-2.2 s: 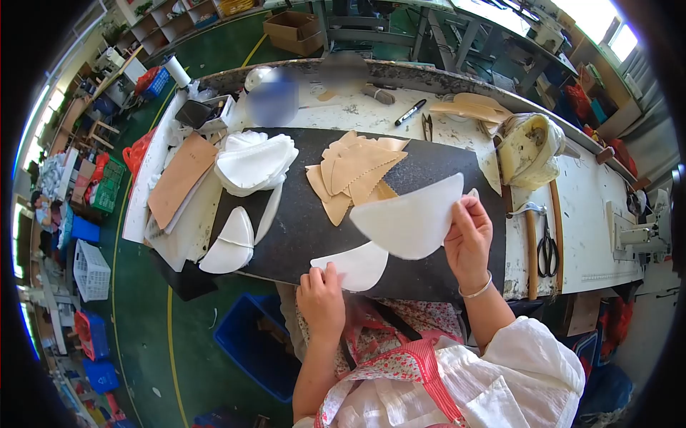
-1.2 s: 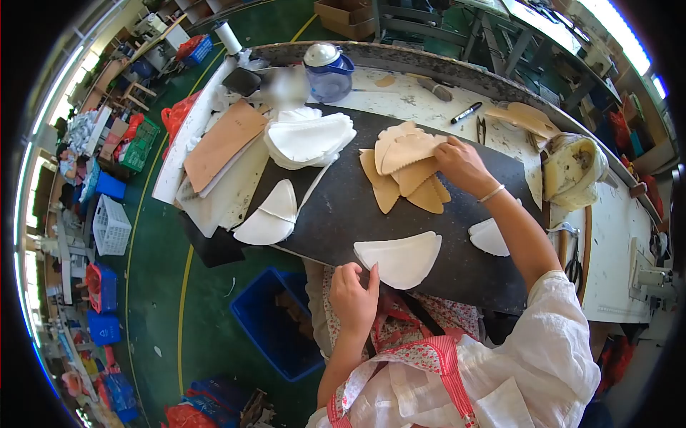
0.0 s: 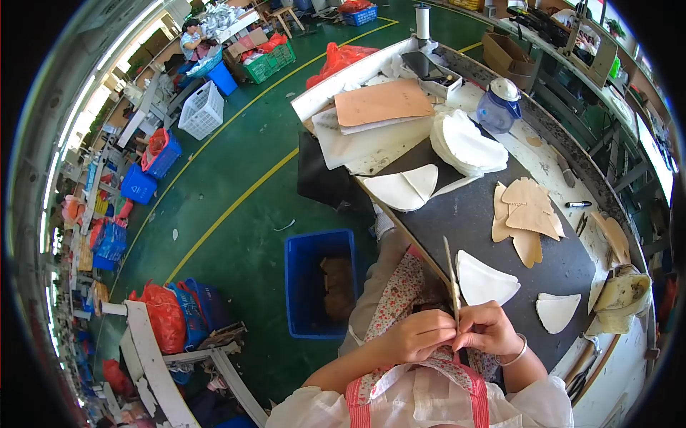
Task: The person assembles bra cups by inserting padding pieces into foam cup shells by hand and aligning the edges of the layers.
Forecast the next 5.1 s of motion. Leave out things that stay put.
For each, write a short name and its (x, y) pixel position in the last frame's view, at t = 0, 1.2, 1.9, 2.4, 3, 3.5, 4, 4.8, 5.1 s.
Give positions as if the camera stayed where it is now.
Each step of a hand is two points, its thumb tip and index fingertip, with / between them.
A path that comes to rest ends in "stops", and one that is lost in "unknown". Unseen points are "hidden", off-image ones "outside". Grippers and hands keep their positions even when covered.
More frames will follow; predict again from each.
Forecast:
serrated padding piece: (452, 280) (292, 313) (318, 314) (285, 318) (388, 290) (492, 282) (493, 282) (546, 310) (546, 310)
serrated padding piece: (533, 219) (533, 219) (533, 219) (533, 219) (533, 219) (533, 219) (533, 219) (533, 219) (526, 196)
left hand: (448, 342)/(454, 333) (260, 313)/(292, 289) (278, 313)/(317, 298) (251, 327)/(263, 325) (378, 331)/(392, 306) (473, 269)/(464, 275) (467, 274)/(457, 267) (481, 301)/(485, 277) (477, 305)/(480, 281)
right hand: (451, 345)/(462, 338) (336, 291)/(330, 285) (351, 290)/(348, 287) (352, 277)/(357, 276) (394, 321)/(402, 311) (511, 287)/(519, 297) (510, 291)/(518, 295) (573, 287)/(584, 285) (546, 231)/(541, 210)

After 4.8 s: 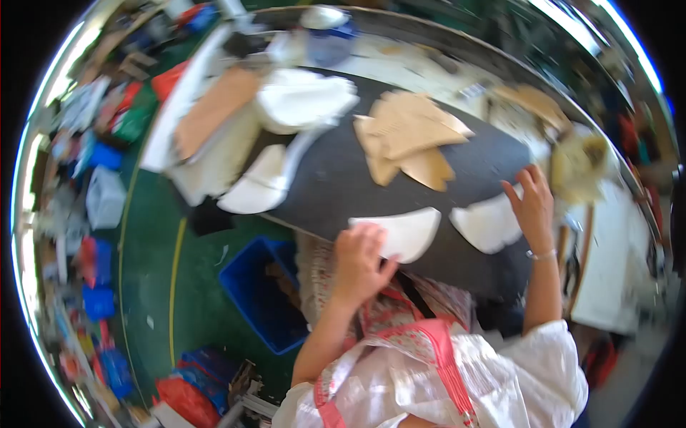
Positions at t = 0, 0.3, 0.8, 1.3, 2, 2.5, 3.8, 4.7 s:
stack of white foam cup shells: (402, 234) (400, 236) (400, 241) (415, 237) (398, 243) (362, 258) (362, 258) hidden
serrated padding piece: (427, 134) (398, 113) (406, 113) (425, 109) (448, 147) (396, 239) (240, 344) (387, 244)
left hand: (397, 257)/(385, 232) (394, 263)/(381, 239) (399, 257)/(383, 241) (409, 230)/(393, 216) (400, 271)/(394, 251) (420, 294)/(404, 277) (219, 372)/(219, 357) (355, 246)/(351, 251)
right hand: (507, 186)/(520, 178) (444, 137)/(425, 118) (442, 111)/(446, 116) (445, 113)/(454, 125) (465, 186)/(469, 195) (415, 276)/(443, 269) (290, 291)/(274, 286) (413, 230)/(427, 234)

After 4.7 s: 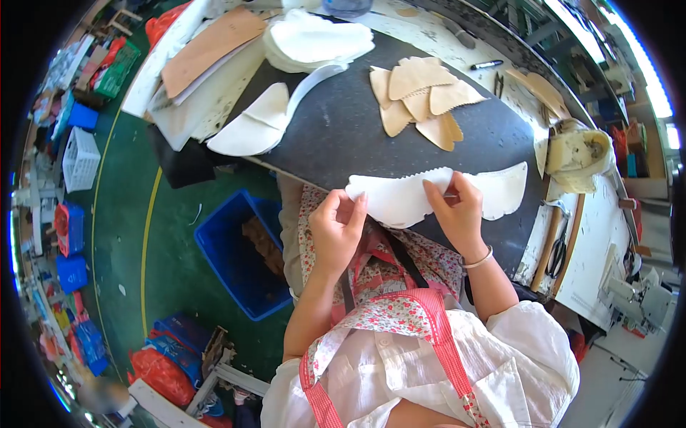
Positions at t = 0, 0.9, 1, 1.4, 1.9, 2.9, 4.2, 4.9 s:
stack of white foam cup shells: hidden (386, 198) (383, 197) (399, 219) (392, 213) (368, 146) stops
white foam cup shell: hidden hidden hidden hidden hidden (414, 204) (388, 293) (388, 293)
serrated padding piece: (400, 197) (385, 201) (382, 200) (395, 219) (408, 201) (498, 190) stops
serrated padding piece: (454, 96) (454, 96) (454, 96) (454, 96) (454, 96) (454, 96) (371, 166) (295, 262)
left hand: (364, 196)/(358, 202) (364, 211)/(358, 223) (361, 216)/(364, 216) (393, 228)/(403, 210) (383, 220)/(387, 213) (396, 217)/(387, 202) (396, 291)/(376, 275) (224, 301)/(245, 282)
right hand: (425, 186)/(439, 192) (401, 211)/(402, 197) (382, 222)/(384, 206) (408, 232)/(414, 217) (436, 195)/(440, 196) (440, 139)/(436, 127) (378, 276)/(396, 271) (352, 299)/(360, 271)

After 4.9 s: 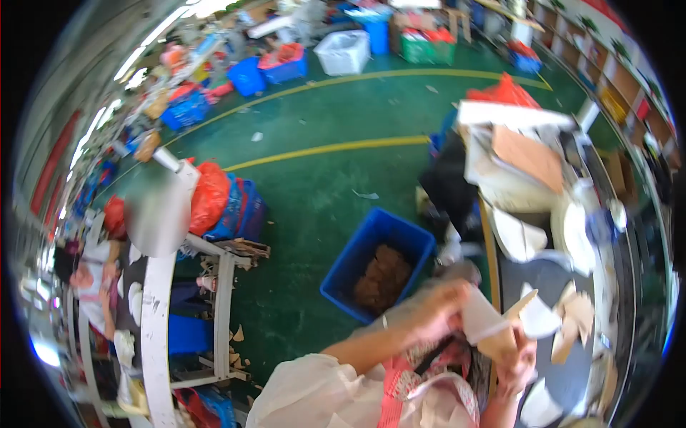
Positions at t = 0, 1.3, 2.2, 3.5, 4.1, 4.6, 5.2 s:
stack of white foam cup shells: (539, 315) (539, 315) (539, 315) (539, 315) (528, 347) (522, 342) (522, 342)
white foam cup shell: (539, 404) (539, 404) (526, 362) (537, 409) stops
serrated padding piece: (485, 319) (461, 311) (510, 362) (537, 410) stops
serrated padding piece: (581, 311) (581, 311) (581, 311) (581, 309) (577, 345) (534, 361) (437, 332)
left hand: (462, 288)/(474, 296) (451, 328)/(462, 319) (516, 350)/(507, 349) (538, 372)/(543, 359) (522, 373)/(537, 360) (507, 391)/(524, 377) (439, 279)/(443, 289)
right hand: (505, 362)/(514, 356) (466, 332)/(473, 323) (529, 371)/(534, 376) (588, 335)/(591, 329) (565, 373)/(564, 368) (520, 387)/(521, 391) (545, 343)/(538, 350)

